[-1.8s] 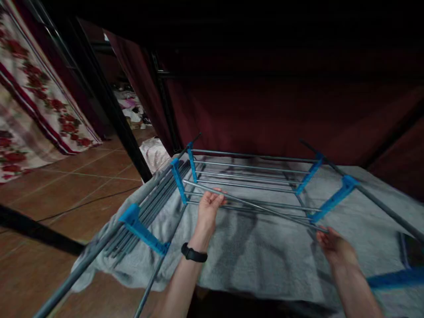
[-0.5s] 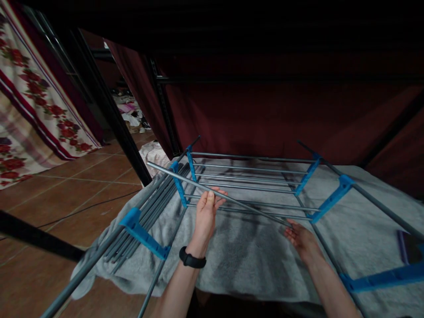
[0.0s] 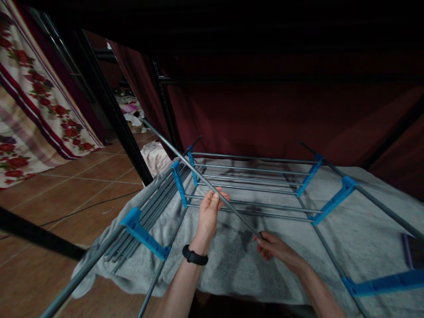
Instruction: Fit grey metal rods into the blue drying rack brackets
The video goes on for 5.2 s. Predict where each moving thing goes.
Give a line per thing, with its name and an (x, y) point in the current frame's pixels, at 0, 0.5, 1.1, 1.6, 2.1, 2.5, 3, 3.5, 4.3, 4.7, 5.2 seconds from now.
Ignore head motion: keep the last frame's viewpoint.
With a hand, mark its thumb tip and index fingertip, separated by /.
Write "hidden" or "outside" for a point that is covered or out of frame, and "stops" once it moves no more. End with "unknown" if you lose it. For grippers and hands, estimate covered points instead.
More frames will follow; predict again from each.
grey metal rod: (209, 185) (212, 187) (214, 184) (217, 184) (220, 183) (223, 182) (233, 182) (237, 178) (237, 204) (235, 211) (239, 212)
left hand: (219, 194)/(221, 190) (223, 197)/(219, 190) (225, 197)/(224, 190) (227, 197)/(225, 193) (230, 198)/(226, 192) (230, 198)/(230, 192) (237, 201)/(236, 195) (231, 197)/(233, 196) (229, 207)/(230, 207) (230, 214)/(231, 212) (228, 215)/(228, 213)
right hand: (258, 239)/(257, 244) (251, 254)/(254, 258) (250, 256)/(245, 254) (246, 269)/(240, 263) (239, 272)/(237, 264) (234, 271)/(234, 263) (229, 276)/(225, 265) (255, 230)/(251, 229) (285, 212)/(282, 210) (304, 209)/(303, 207) (311, 211)/(313, 219)

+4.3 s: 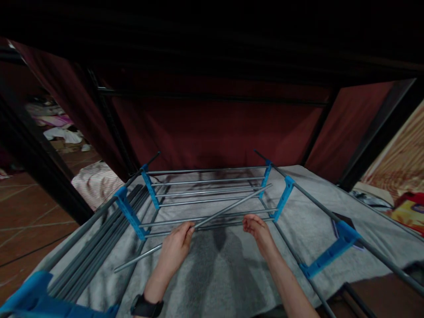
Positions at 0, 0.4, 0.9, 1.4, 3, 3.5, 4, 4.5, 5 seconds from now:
grey metal rod: (202, 223) (201, 231) (206, 231) (213, 231) (218, 227) (218, 228) (221, 225) (220, 226) (221, 229)
left hand: (193, 229)/(195, 228) (196, 237)/(197, 233) (194, 238)/(195, 235) (189, 238)/(195, 234) (139, 229)/(137, 225) (139, 228)/(136, 227) (143, 228)/(139, 224) (137, 226)/(144, 222) (135, 227)/(142, 228)
right hand: (248, 219)/(246, 218) (263, 213)/(263, 210) (268, 213)/(271, 220) (273, 218)/(283, 214) unknown

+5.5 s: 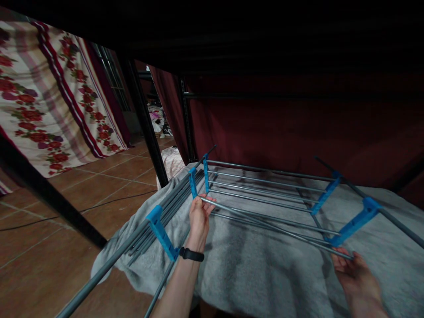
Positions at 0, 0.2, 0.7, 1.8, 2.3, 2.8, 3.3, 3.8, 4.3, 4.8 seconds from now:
grey metal rod: (266, 224) (262, 221) (262, 220) (223, 193) (224, 192) (225, 191) (228, 189) (229, 187) (230, 188) (232, 183)
left hand: (201, 197)/(204, 197) (208, 197)/(211, 197) (213, 195)/(217, 196) (232, 199)/(231, 193) (233, 201)/(230, 194) (235, 202)/(233, 196) (238, 205)/(235, 198) (238, 205)/(237, 199) (239, 205)/(239, 199) (243, 207)/(241, 203)
right hand: (346, 260)/(352, 254) (344, 263)/(347, 251) (342, 264)/(349, 257) (284, 245)/(281, 242) (261, 263)/(255, 261) (252, 266)/(257, 266) (250, 263)/(251, 265) (248, 264)/(246, 263) (248, 266)/(253, 263) (248, 263)/(251, 261)

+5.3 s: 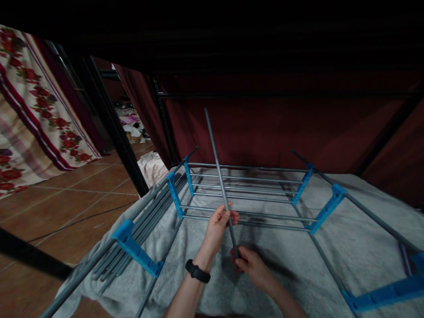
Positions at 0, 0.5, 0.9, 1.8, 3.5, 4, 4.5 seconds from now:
grey metal rod: (221, 181) (225, 175) (232, 190) (233, 223) (259, 251) (247, 247) (250, 232)
left hand: (230, 211)/(232, 205) (225, 208)/(226, 201) (216, 211)/(217, 209) (213, 228)/(214, 224) (186, 241)/(192, 237) (175, 229)/(174, 223) (174, 219)/(176, 216)
right hand: (237, 263)/(231, 260) (246, 245)/(242, 242) (266, 230)/(264, 227) (301, 222)/(305, 223) unknown

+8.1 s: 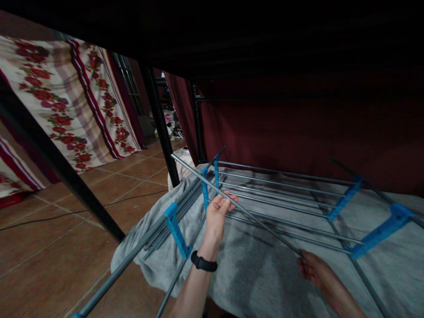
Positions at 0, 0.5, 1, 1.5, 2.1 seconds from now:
grey metal rod: (230, 200) (226, 198) (232, 198) (242, 172) (273, 219)
left hand: (231, 199)/(230, 193) (229, 199)/(228, 193) (237, 201)/(237, 197) (245, 205)/(249, 199) (249, 223)/(254, 218)
right hand: (301, 254)/(300, 253) (280, 271)/(286, 280) (267, 285)/(262, 284) (269, 276)/(263, 267) (308, 246)/(304, 240)

